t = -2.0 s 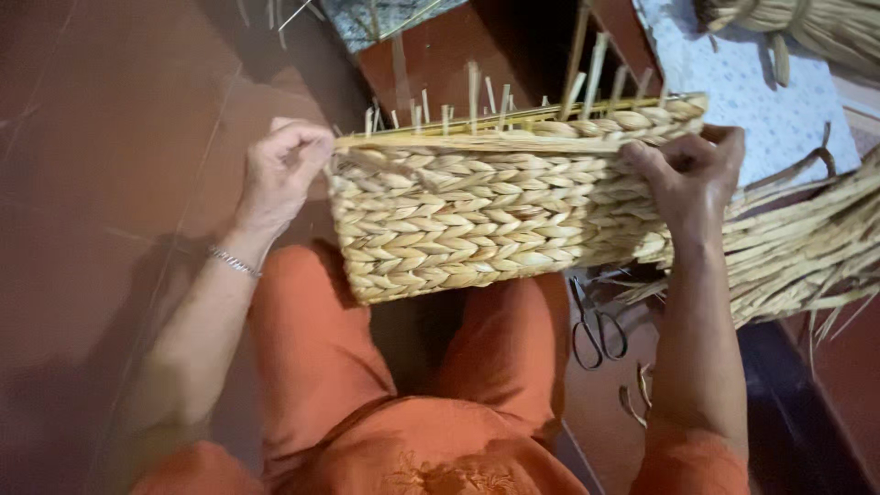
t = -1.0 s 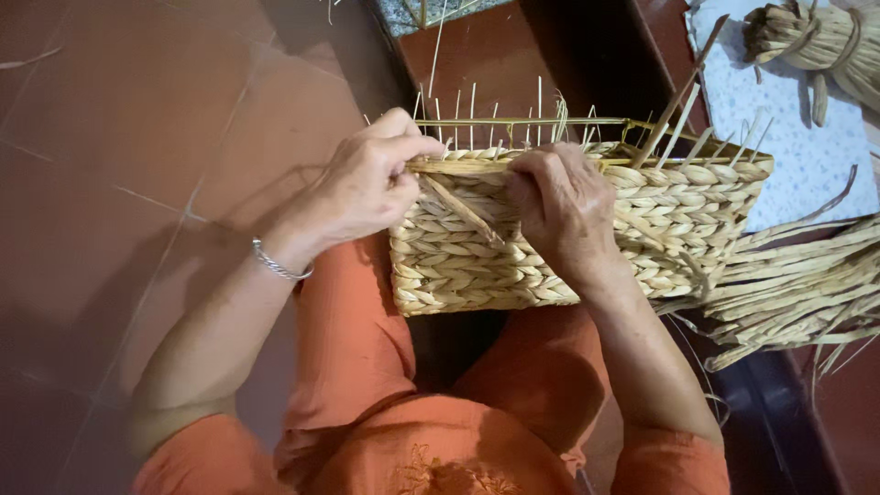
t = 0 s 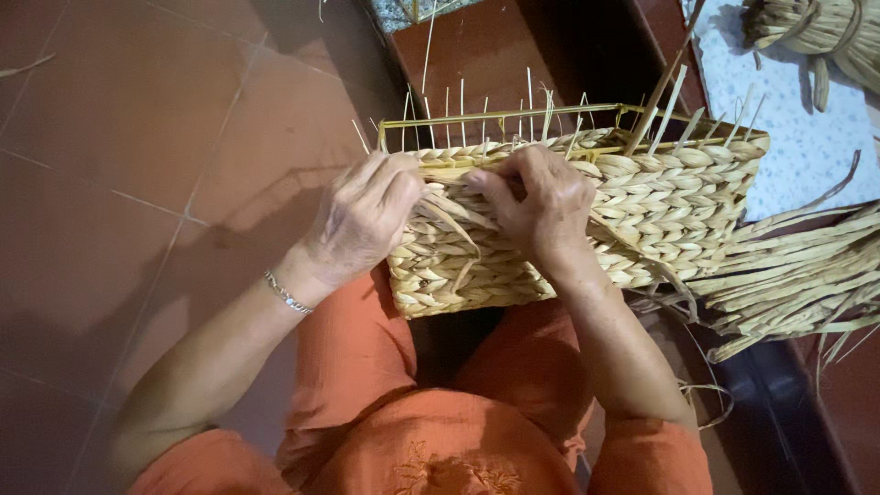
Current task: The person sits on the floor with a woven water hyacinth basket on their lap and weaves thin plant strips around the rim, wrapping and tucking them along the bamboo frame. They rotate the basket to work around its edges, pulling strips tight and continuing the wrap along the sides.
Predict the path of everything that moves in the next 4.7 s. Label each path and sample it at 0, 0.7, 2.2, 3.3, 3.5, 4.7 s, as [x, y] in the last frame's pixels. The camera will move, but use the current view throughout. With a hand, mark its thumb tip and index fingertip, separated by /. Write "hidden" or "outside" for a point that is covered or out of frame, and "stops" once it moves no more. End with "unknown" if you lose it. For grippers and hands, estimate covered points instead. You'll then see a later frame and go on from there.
water hyacinth weaving strands: [461, 199] [477, 212] [484, 216] [481, 218] [474, 218] [485, 238]
left hand: [420, 190]/[411, 188] [432, 165]/[423, 149] [447, 168]/[448, 173] [440, 197]/[448, 186] [436, 186]/[437, 181] [448, 181]/[466, 166]
right hand: [472, 173]/[506, 180] [468, 228]/[491, 203] [490, 167]/[507, 165] [492, 188]/[482, 177] [498, 201]/[485, 189] [518, 279]/[531, 271]

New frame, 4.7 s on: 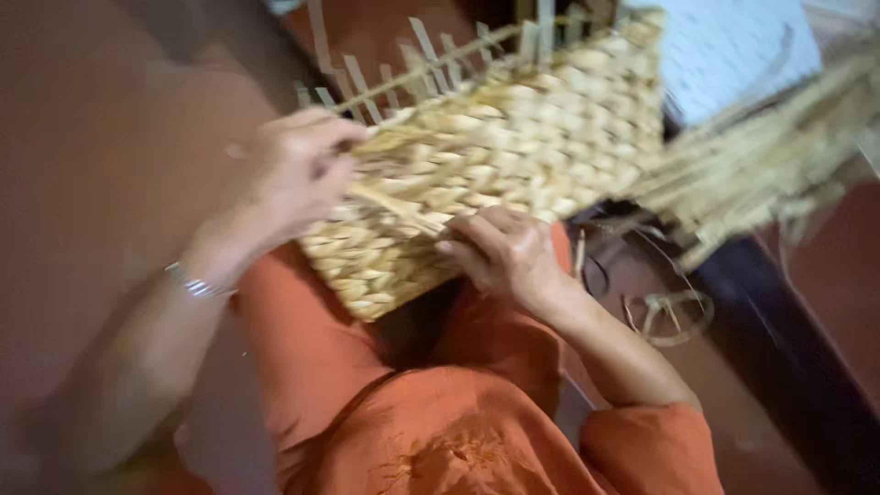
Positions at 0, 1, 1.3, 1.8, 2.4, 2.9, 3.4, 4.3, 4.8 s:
woven water hyacinth basket: [481, 162] [430, 177] [463, 192] [477, 156] [477, 156] [478, 153] [480, 153] [478, 159] [481, 162]
water hyacinth weaving strands: [399, 209] [405, 246] [437, 251] [395, 203] [371, 196] [377, 190] [391, 186] [402, 167] [417, 176]
long water hyacinth strip: hidden [689, 181] [676, 200] [553, 183] [547, 134] [549, 134] [545, 135] [559, 154] [570, 171]
left hand: [344, 160]/[359, 139] [283, 177]/[284, 167] [309, 193]/[306, 181] [336, 169]/[334, 164] [343, 184]/[341, 168] [348, 157]/[345, 149] [340, 148]/[350, 142] [375, 183]/[370, 159] [375, 174]/[365, 179]
right hand: [445, 242]/[454, 231] [620, 208]/[625, 195] [591, 213]/[595, 206] [417, 166]/[414, 151] [371, 161]/[357, 157] [386, 166]/[365, 158] [406, 201]/[413, 185] [385, 130]/[414, 120] [396, 135]/[435, 128]

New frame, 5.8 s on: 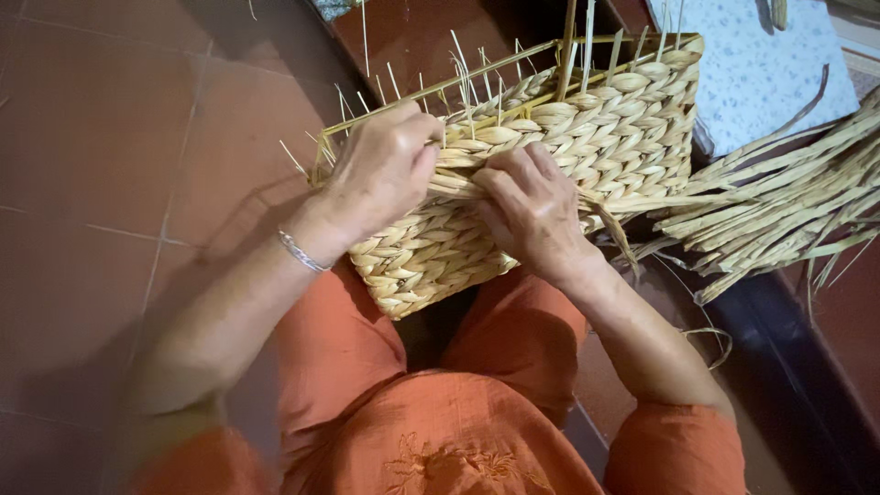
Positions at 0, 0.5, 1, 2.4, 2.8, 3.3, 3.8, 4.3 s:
water hyacinth weaving strands: [465, 184] [453, 169] [485, 160] [503, 168] [545, 166] [537, 177] [499, 173] [501, 152]
long water hyacinth strip: [605, 203] [606, 180] [615, 196] [580, 166] [596, 140] [599, 189] [622, 207] [616, 193]
left hand: [422, 146]/[433, 141] [428, 186]/[436, 156] [437, 172]/[433, 164] [446, 133]/[421, 132] [442, 137]/[425, 124] [432, 142]/[431, 133] [443, 148]/[461, 137] [477, 170]/[464, 144]
right hand: [475, 199]/[480, 173] [454, 143]/[468, 134] [461, 143]/[481, 136] [555, 164]/[576, 172] [722, 121]/[750, 142] [777, 122]/[777, 123] [521, 173]/[527, 175] [506, 109]/[512, 107]

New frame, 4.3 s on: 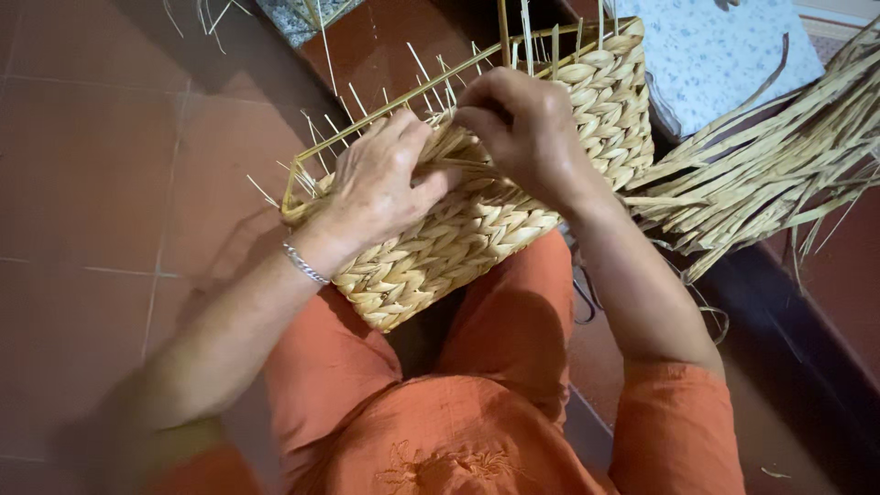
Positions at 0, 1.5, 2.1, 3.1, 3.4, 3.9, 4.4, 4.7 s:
water hyacinth weaving strands: [461, 151] [466, 171] [475, 151] [466, 168] [492, 161] [505, 168] [550, 174] [521, 188]
long water hyacinth strip: [577, 179] [603, 169] [637, 111] [599, 189] [593, 160] [562, 143] [601, 144] [604, 143]
left hand: [441, 172]/[425, 147] [417, 132]/[423, 118] [445, 172]/[455, 137] [445, 131]/[427, 131] [441, 126]/[429, 121] [450, 124]/[436, 129] [447, 125]/[435, 126] [449, 135]/[437, 138]
right hand: [459, 109]/[464, 106] [486, 186]/[499, 167] [472, 113]/[493, 111] [475, 150]/[492, 162] [533, 147]/[548, 147] [590, 169]/[613, 150] [682, 206]/[685, 208] [633, 256]/[642, 231]

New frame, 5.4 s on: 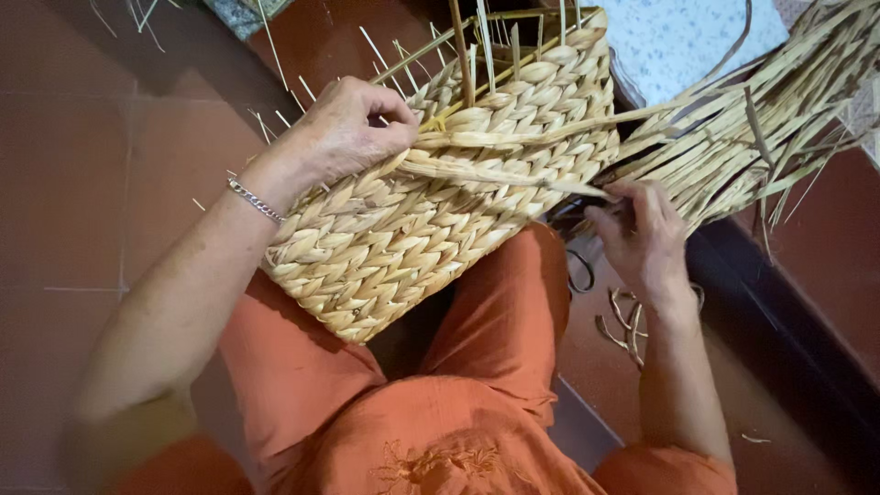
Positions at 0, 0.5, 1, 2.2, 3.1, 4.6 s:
woven water hyacinth basket: [440, 182] [437, 182] [428, 185] [430, 188] [427, 189] [424, 195]
water hyacinth weaving strands: [502, 179] [492, 178] [432, 103] [432, 152] [430, 146] hidden
long water hyacinth strip: [584, 125] [576, 126] [569, 131] [577, 141] [573, 145] [615, 143]
left hand: [411, 138]/[416, 138] [418, 141]/[421, 132] [422, 145]/[430, 149] [403, 132]/[401, 130] [409, 148]/[428, 145] [475, 111]/[477, 97]
right hand: [605, 206]/[617, 199] [604, 152]/[605, 144] [427, 168]/[431, 150] [466, 164]/[461, 146] [444, 182]/[439, 155] [487, 143]/[498, 114]

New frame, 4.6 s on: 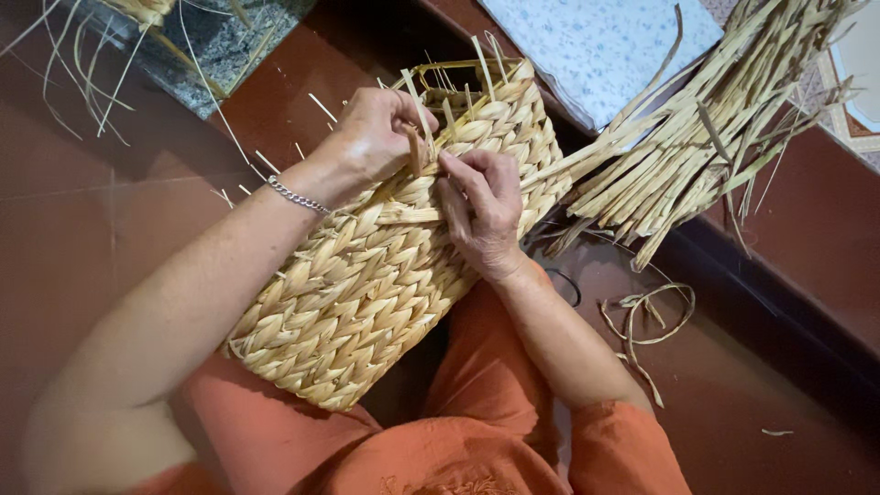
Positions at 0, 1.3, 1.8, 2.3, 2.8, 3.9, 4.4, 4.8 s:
woven water hyacinth basket: [392, 241] [393, 237] [388, 230] [364, 208] [357, 198] [364, 202] [355, 200] [351, 206]
long water hyacinth strip: [564, 165] [548, 172] [548, 172] [548, 172] [480, 197] [485, 187] [516, 205] [572, 176]
left hand: [429, 150]/[429, 137] [324, 210]/[321, 166] [259, 308]/[249, 299] [180, 191]/[175, 183] [358, 112]/[361, 123] [369, 129]/[361, 137] [395, 122]/[394, 120] [373, 137]/[404, 139]
right hand: [444, 181]/[447, 154] [433, 164]/[437, 127] [424, 205]/[433, 175] [410, 159]/[429, 154] [393, 89]/[427, 108] [549, 197]/[572, 200] [426, 192]/[433, 181] [419, 144]/[434, 120]

